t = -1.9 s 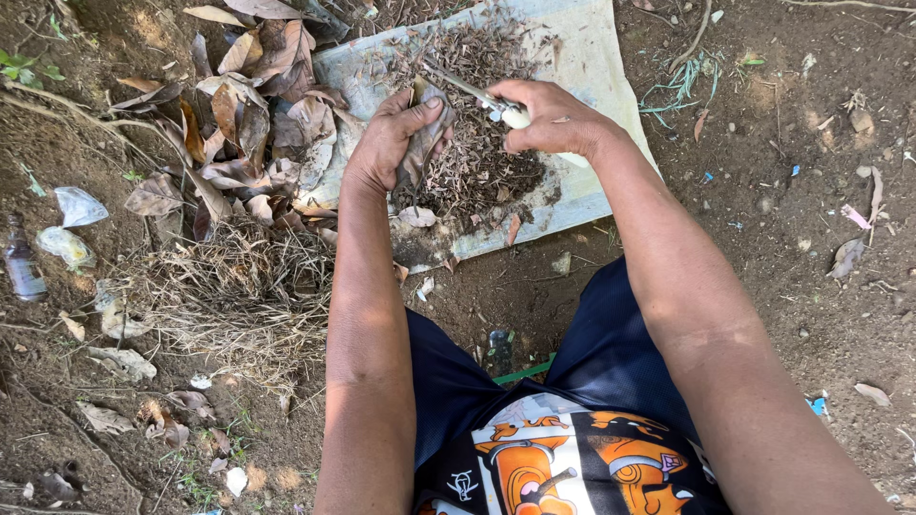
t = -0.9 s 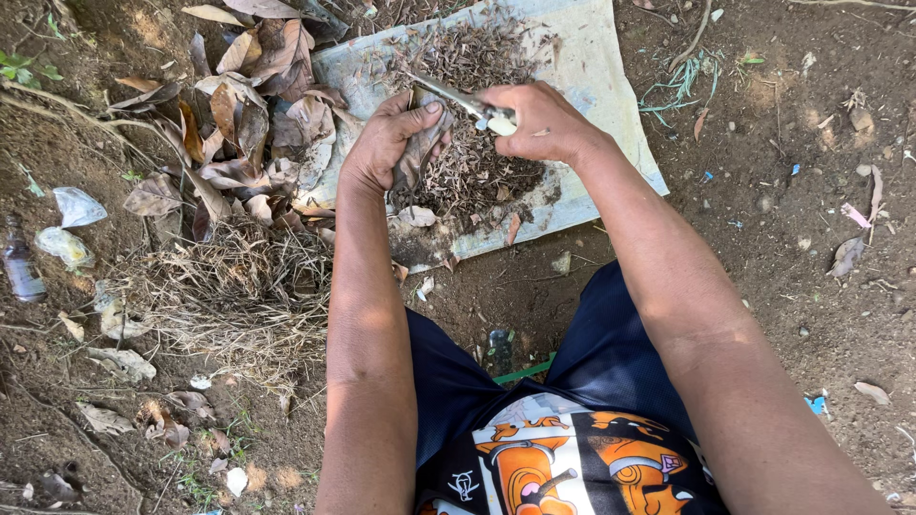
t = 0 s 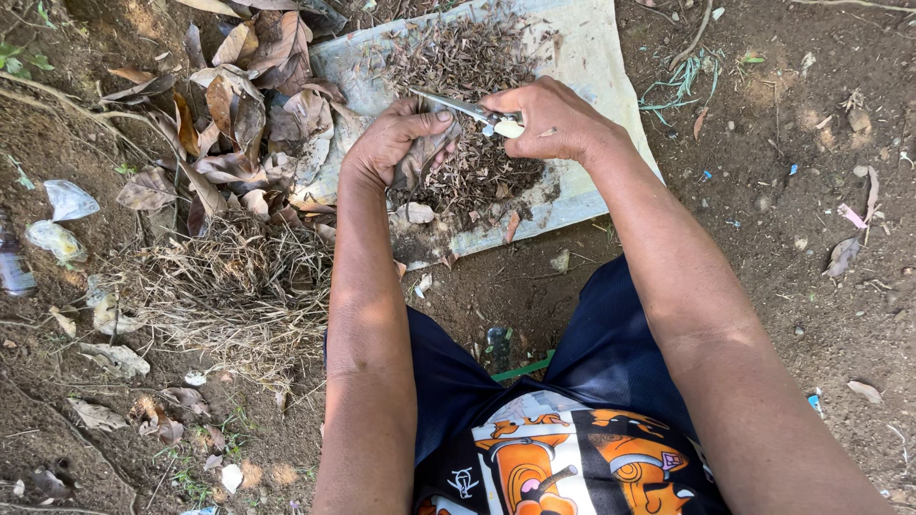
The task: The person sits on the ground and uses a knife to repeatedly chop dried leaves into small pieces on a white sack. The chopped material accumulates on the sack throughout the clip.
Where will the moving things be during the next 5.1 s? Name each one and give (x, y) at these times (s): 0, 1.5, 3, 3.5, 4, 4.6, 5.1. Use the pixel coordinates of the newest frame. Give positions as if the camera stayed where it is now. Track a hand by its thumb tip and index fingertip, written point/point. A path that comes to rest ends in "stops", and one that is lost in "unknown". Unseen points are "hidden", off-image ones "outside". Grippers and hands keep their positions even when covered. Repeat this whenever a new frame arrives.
pruning shears with cream handles: (492, 119) (485, 123) (501, 81) (490, 109) (475, 111) (478, 111) (491, 109)
folded bunch of dried brown leaves: (425, 146) (433, 154) (436, 105) (442, 103) (440, 99) (436, 109) (441, 116)
left hand: (448, 117)/(450, 116) (461, 132)/(459, 126) (426, 66)/(431, 70) (432, 67)/(441, 67) (429, 72)/(426, 68) (432, 72)/(432, 73) (441, 77)/(442, 72)
right hand: (518, 148)/(488, 107) (515, 152)/(490, 106) (481, 119)/(491, 52) (484, 153)/(480, 93) (486, 142)/(477, 111) (485, 145)/(474, 102) (500, 149)/(487, 98)

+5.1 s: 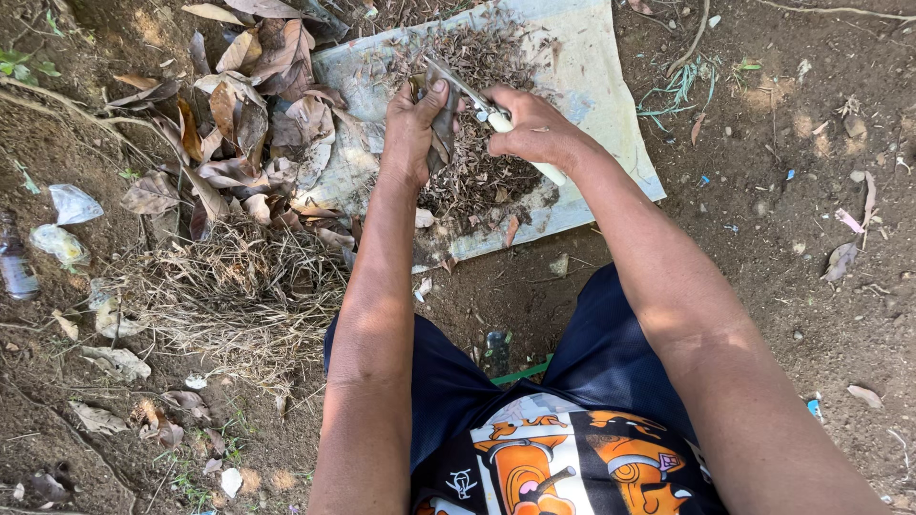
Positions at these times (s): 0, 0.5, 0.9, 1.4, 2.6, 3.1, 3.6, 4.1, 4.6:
folded bunch of dried brown leaves: (441, 122) (433, 127) (435, 133) (434, 143) (429, 148) (434, 158) (436, 164) (434, 152) (432, 111)
left hand: (441, 83)/(442, 78) (436, 87)/(434, 85) (445, 96)/(447, 95) (447, 107)/(449, 104) (450, 120)/(448, 115) (460, 133)/(455, 122) (469, 140)/(467, 126) (453, 123)/(455, 113) (427, 80)/(428, 69)
right hand: (499, 155)/(487, 104) (492, 146)/(479, 112) (510, 154)/(488, 103) (518, 154)/(489, 111) (513, 155)/(486, 112) (522, 154)/(486, 112) (513, 161)/(488, 105) (508, 153)/(480, 100) (490, 142)/(464, 95)

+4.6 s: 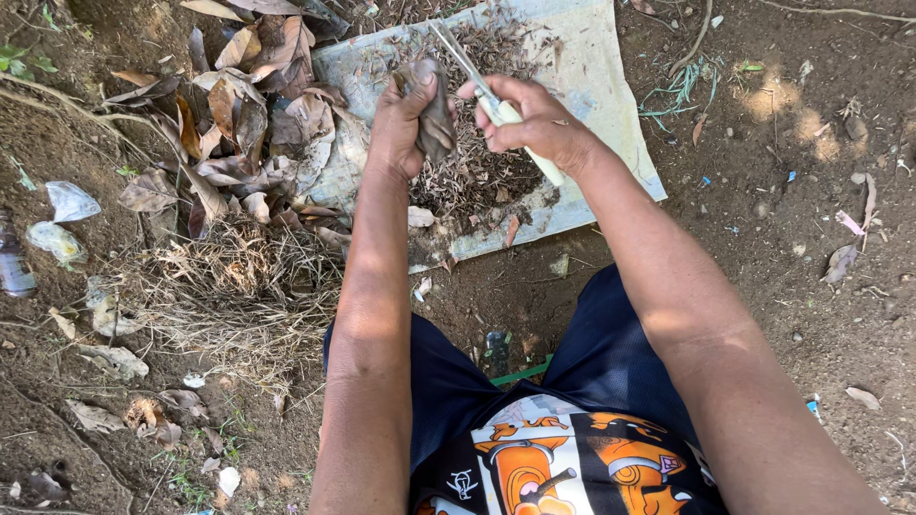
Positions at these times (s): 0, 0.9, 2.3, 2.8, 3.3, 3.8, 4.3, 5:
pruning shears with cream handles: (497, 106) (456, 131) (484, 109) (485, 106) (500, 107) stops
left hand: (428, 78)/(428, 67) (423, 90)/(420, 82) (433, 68)/(444, 75) (441, 67)/(448, 75) (455, 76)/(461, 81) (446, 76)/(450, 79) (455, 87)/(457, 93) (450, 90)/(454, 97)
right hand: (492, 142)/(465, 94) (467, 168)/(438, 113) (495, 132)/(484, 100) (489, 129)/(481, 113) (512, 137)/(495, 89) (503, 135)/(492, 99) (512, 143)/(498, 99) (509, 142)/(488, 100)

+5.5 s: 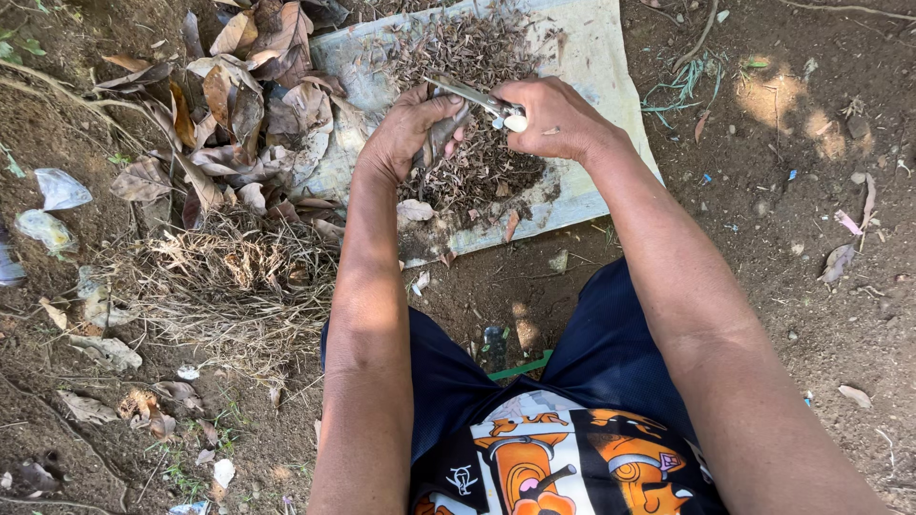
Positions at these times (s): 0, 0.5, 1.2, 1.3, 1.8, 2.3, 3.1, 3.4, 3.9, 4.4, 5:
pruning shears with cream handles: (502, 113) (499, 112) (496, 117) (495, 117) (496, 122) (496, 117) (503, 122) (499, 123) (494, 126) (504, 98) (489, 98)
folded bunch of dried brown leaves: (439, 132) (434, 131) (439, 139) (438, 139) (440, 150) (435, 142) (439, 147) (436, 148) (443, 152) (450, 114) (457, 108)
left hand: (457, 97)/(457, 100) (451, 98)/(447, 98) (461, 111)/(460, 119) (461, 112)/(460, 119) (469, 131)/(471, 134) (460, 115)/(461, 124) (466, 127)/(466, 127) (463, 125)/(464, 129) (470, 134)/(468, 146) (453, 77)/(453, 83) (446, 68)/(455, 74)
right hand: (521, 144)/(497, 105) (518, 141)/(495, 103) (517, 144)/(492, 112) (517, 145)/(493, 110) (518, 148)/(490, 106) (520, 146)/(494, 109) (529, 150)/(495, 113) (524, 150)/(493, 113) (520, 153)/(491, 114) (488, 129)/(486, 78) (457, 114)/(471, 66)

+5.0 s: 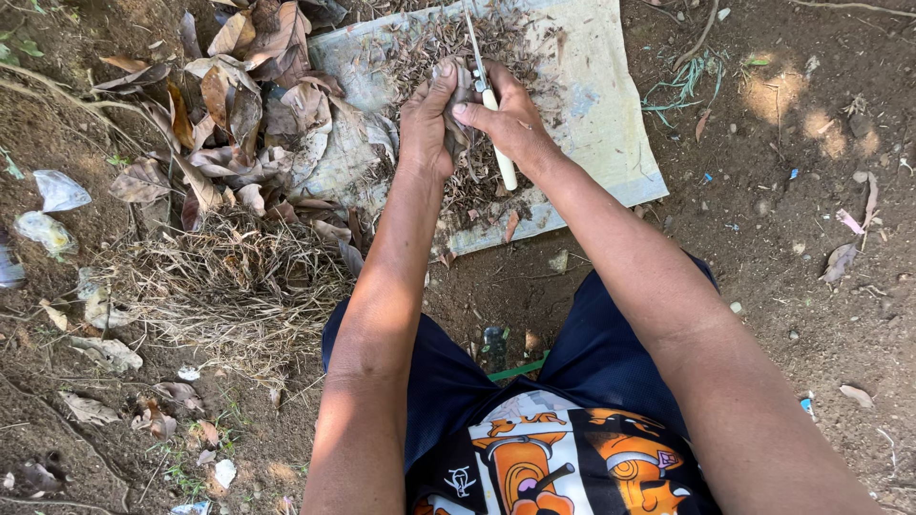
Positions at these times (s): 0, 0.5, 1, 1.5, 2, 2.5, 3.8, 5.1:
pruning shears with cream handles: (488, 97) (485, 95) (511, 89) (495, 104) (494, 103) (487, 106) (491, 106) (493, 116)
folded bunch of dried brown leaves: (457, 107) (452, 101) (433, 91) (437, 95) (438, 95) (433, 97) (432, 105) (437, 121)
left hand: (445, 68)/(454, 73) (464, 77)/(460, 66) (439, 68)/(435, 59) (451, 77)/(448, 62) (456, 74)/(450, 68) (450, 76)/(444, 70) (448, 80)/(440, 76) (458, 110)/(454, 104)
right hand: (456, 114)/(470, 65) (454, 112)/(461, 68) (487, 120)/(501, 57) (484, 142)/(486, 88) (481, 137)/(493, 77) (495, 132)/(495, 115) (500, 131)/(494, 112) (507, 142)/(489, 111)

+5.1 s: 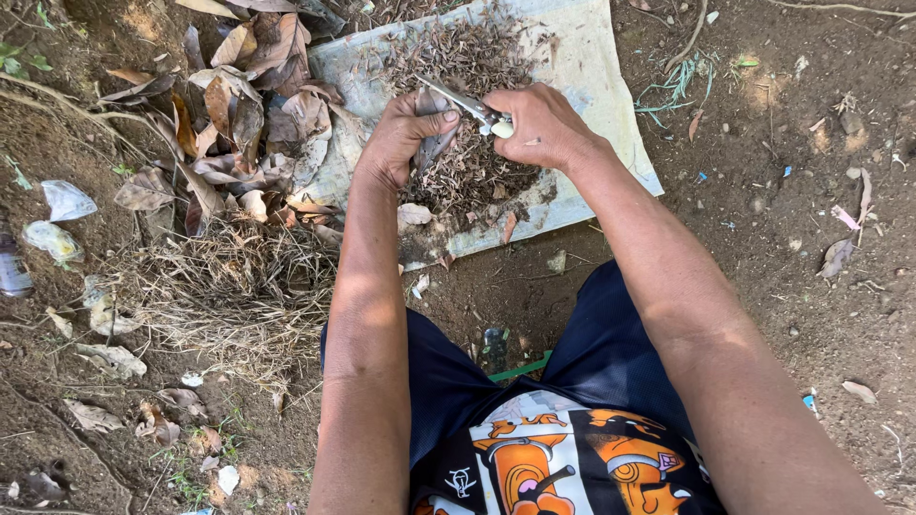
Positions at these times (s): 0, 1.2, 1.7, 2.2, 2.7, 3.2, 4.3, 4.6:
folded bunch of dried brown leaves: (435, 126) (442, 146) (441, 149) (447, 147) (444, 126) (438, 121) (445, 135) (443, 135)
left hand: (455, 115)/(451, 109) (465, 136)/(459, 118) (463, 140)/(455, 115) (471, 141)/(471, 127) (463, 114)/(461, 104) (461, 109)/(455, 98) (466, 125)/(464, 112) (463, 125)/(463, 113)
right hand: (504, 145)/(486, 115) (513, 152)/(486, 111) (509, 157)/(485, 108) (514, 153)/(488, 117) (517, 155)/(497, 102) (521, 145)/(498, 101) (510, 152)/(493, 97) (515, 148)/(491, 113)

